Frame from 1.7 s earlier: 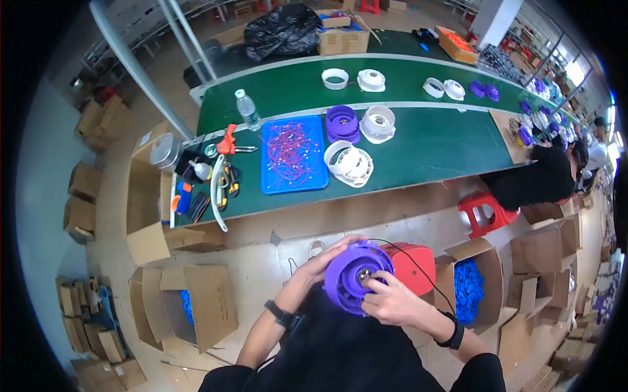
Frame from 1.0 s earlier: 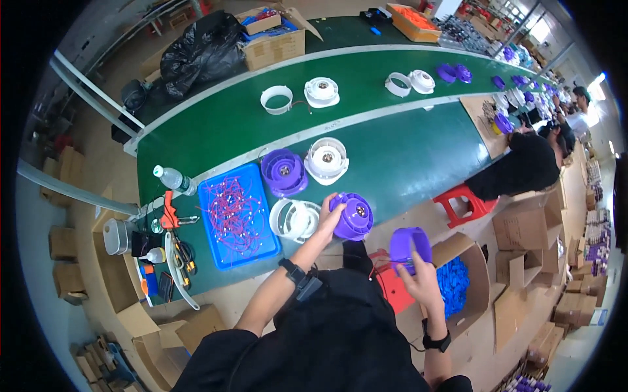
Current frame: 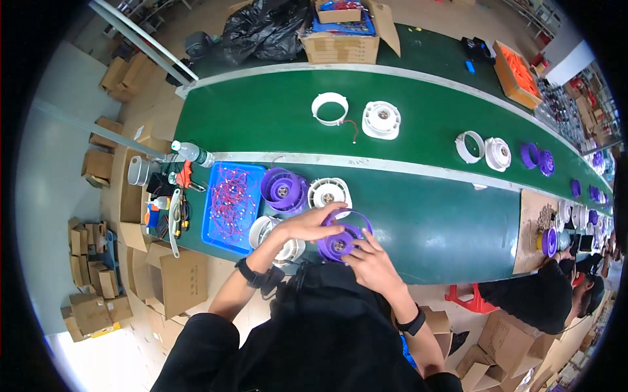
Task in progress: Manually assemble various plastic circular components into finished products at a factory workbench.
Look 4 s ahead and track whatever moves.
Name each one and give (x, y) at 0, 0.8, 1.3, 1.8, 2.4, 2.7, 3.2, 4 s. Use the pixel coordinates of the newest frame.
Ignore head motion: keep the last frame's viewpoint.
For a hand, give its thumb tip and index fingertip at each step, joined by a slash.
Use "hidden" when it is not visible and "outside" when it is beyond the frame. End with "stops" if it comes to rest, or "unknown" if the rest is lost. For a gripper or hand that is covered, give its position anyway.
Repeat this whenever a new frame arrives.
purple motor base: (338, 245) (350, 256) (403, 218) (324, 124) (317, 113) stops
purple plastic ring: (345, 233) (223, 94) stops
left hand: (339, 227)/(345, 208) (232, 138)/(229, 139) (246, 169)/(248, 162) (233, 188)/(238, 183) (247, 222)/(251, 216) (261, 239)/(256, 224) (263, 250)/(251, 232) (269, 241)/(269, 241)
right hand: (355, 265)/(347, 258) (363, 264)/(371, 251) (424, 231)/(435, 219) (329, 126)/(341, 123) (372, 207)/(368, 202) (382, 246)/(376, 246) (377, 242)/(371, 243) (292, 366)/(293, 361)

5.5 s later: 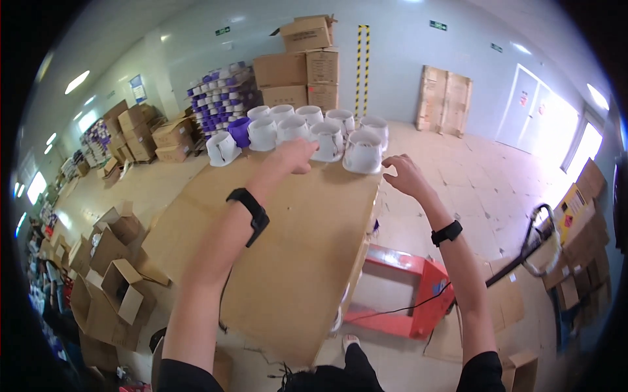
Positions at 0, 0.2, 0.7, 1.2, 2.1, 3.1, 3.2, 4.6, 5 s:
white motor base: (327, 150) (323, 148) (323, 150) (318, 149) outside hidden hidden hidden hidden
left hand: (301, 164)/(311, 149) (307, 143)/(316, 125) (310, 152)/(317, 141) (312, 159)/(313, 152) outside unknown
right hand: (387, 177)/(385, 166) (369, 149)/(365, 140) (365, 166)/(365, 158) (362, 162)/(360, 160) (352, 328)/(327, 287) unknown

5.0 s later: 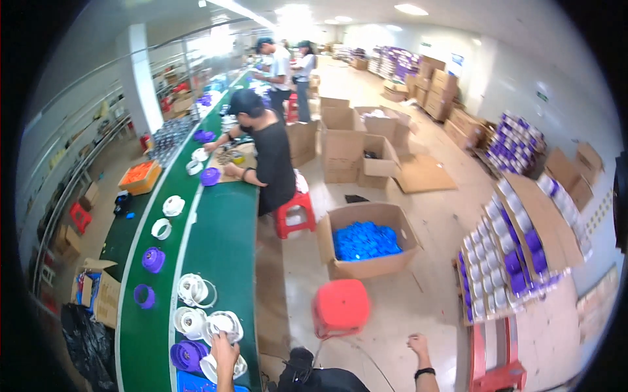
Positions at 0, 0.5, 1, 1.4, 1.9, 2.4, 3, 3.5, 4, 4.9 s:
white motor base: (562, 210) (562, 210) (562, 210) (562, 210) (562, 210) (559, 213) (559, 218) (565, 240) (481, 329) (273, 302)
white plastic ring: (565, 205) (565, 205) (565, 205) (565, 205) (565, 205) (563, 206) (562, 209) (568, 229) (476, 321) (258, 300)
white motor base: (578, 243) (578, 243) (578, 243) (578, 243) (577, 246) (575, 247) (576, 251) (556, 265) (514, 287) (380, 294)
white plastic ring: (582, 237) (582, 237) (582, 237) (582, 237) (582, 238) (581, 239) (576, 245) (561, 255) (528, 271) (384, 271)
left hand: (235, 348)/(224, 339) (359, 363)/(362, 353) (477, 312)/(478, 306) (562, 222)/(561, 215) (567, 200)/(569, 196) (561, 213)/(562, 208) (559, 217)/(559, 215) (565, 238)/(563, 233) (483, 334)/(478, 322) (275, 308)/(269, 307)
right hand: (406, 338)/(404, 336) outside (504, 360)/(501, 359) (571, 293)/(571, 290) (581, 242)/(582, 237) (577, 245)/(577, 242) (576, 251)/(579, 246) (576, 251)/(583, 242) (530, 291)/(526, 283) (395, 295)/(387, 288)

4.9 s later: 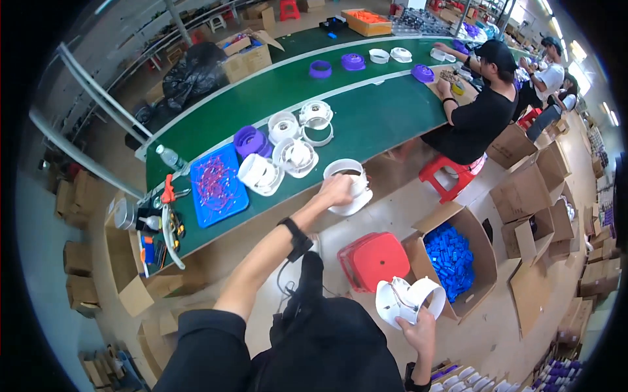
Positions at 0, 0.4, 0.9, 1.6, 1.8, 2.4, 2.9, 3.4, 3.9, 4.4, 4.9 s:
white motor base: (350, 194) (343, 154) (331, 132) (331, 132) (331, 132) (331, 132) (339, 158) (340, 155) (354, 147) (346, 149) (349, 147)
white plastic ring: (344, 178) (344, 151) (332, 131) (332, 131) (332, 131) (332, 131) (340, 157) (341, 155) (357, 146) (347, 148) (350, 146)
white motor base: (397, 303) (390, 236) (369, 147) (279, 107) (278, 111) (284, 106) stops
white plastic ring: (425, 298) (411, 208) (384, 112) (376, 80) (372, 106) (276, 90) (244, 110) (296, 69) stops
left hand: (344, 199)/(343, 193) (343, 171)/(344, 169) (343, 119)/(345, 124) (273, 90)/(265, 100) (275, 97)/(265, 105) (274, 105)/(276, 95) (245, 124)/(231, 128) (296, 135)/(295, 131) (320, 163)/(320, 157) (334, 151)/(326, 145) (332, 149)/(329, 146)
right hand: (398, 320)/(406, 308) (387, 245)/(396, 234) (374, 141)/(373, 130) (374, 90)/(373, 86) (382, 122)/(378, 117) (297, 103)/(286, 100) (357, 157)/(360, 156) (352, 153)/(355, 153) (366, 146)/(368, 146) (360, 149)/(361, 148) (355, 145)/(359, 146)

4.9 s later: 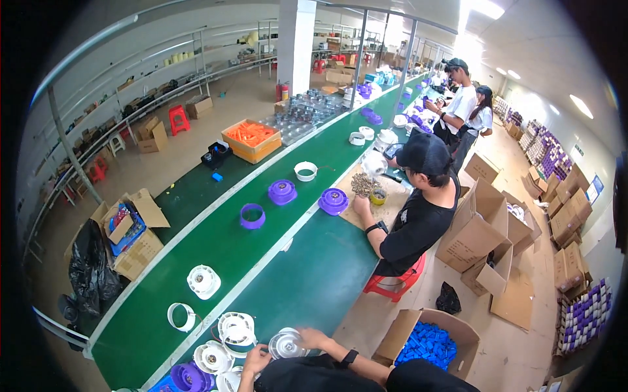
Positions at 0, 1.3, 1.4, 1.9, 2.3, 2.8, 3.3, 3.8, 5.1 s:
white motor base: (287, 345) (287, 345) (288, 345) (288, 344) (293, 342) (297, 335) (292, 336) (286, 346) (285, 349)
white plastic ring: (289, 345) (288, 345) (289, 345) (289, 345) (294, 342) (299, 335) (303, 333) (294, 346) (306, 328)
left hand: (272, 355)/(266, 349) (278, 356)/(269, 345) (278, 356)/(270, 346) (278, 355)/(269, 346) (281, 353)/(275, 345) (272, 359)/(270, 353) (266, 356)/(266, 351) (266, 353)/(264, 346) (270, 362)/(268, 362)
right hand: (294, 343)/(297, 336) (300, 342)/(299, 334) (300, 343)/(298, 335) (301, 344)/(302, 337) (306, 340)/(313, 336) (309, 333)/(315, 327) (307, 331)/(304, 326) (302, 343)/(301, 338) (318, 324)/(313, 319)

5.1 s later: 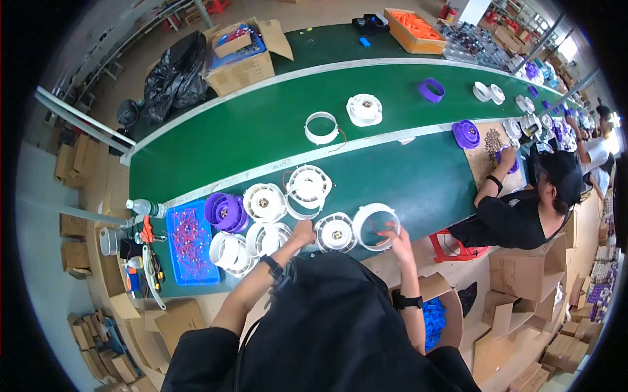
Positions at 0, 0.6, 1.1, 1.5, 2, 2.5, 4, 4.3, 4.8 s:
white motor base: (309, 185) (309, 185) (309, 185) (309, 185) (309, 185) (309, 185) (330, 235) (327, 231) (333, 233)
white plastic ring: (304, 202) (304, 202) (304, 202) (304, 202) (304, 202) (304, 202) (328, 235) (327, 232) (332, 231)
white motor base: (336, 233) (337, 231) (337, 231) (352, 236) (308, 134) (294, 132) stops
white plastic ring: (376, 226) (339, 220) (250, 148) (232, 154) (245, 146) stops
left hand: (313, 237)/(310, 235) (320, 221)/(320, 200) (232, 152)/(229, 150) (224, 158)/(221, 161) (199, 181)/(203, 174) (225, 246)/(226, 237) (301, 228)/(305, 221) (314, 231)/(311, 218) (320, 233)/(318, 219)
right hand: (390, 231)/(388, 224) (348, 224)/(354, 217) (359, 227)/(362, 220) (375, 243)/(372, 232) (321, 136)/(321, 135) (311, 147)/(311, 141) (346, 228)/(346, 223) (340, 230)/(342, 224) (351, 227)/(346, 220)

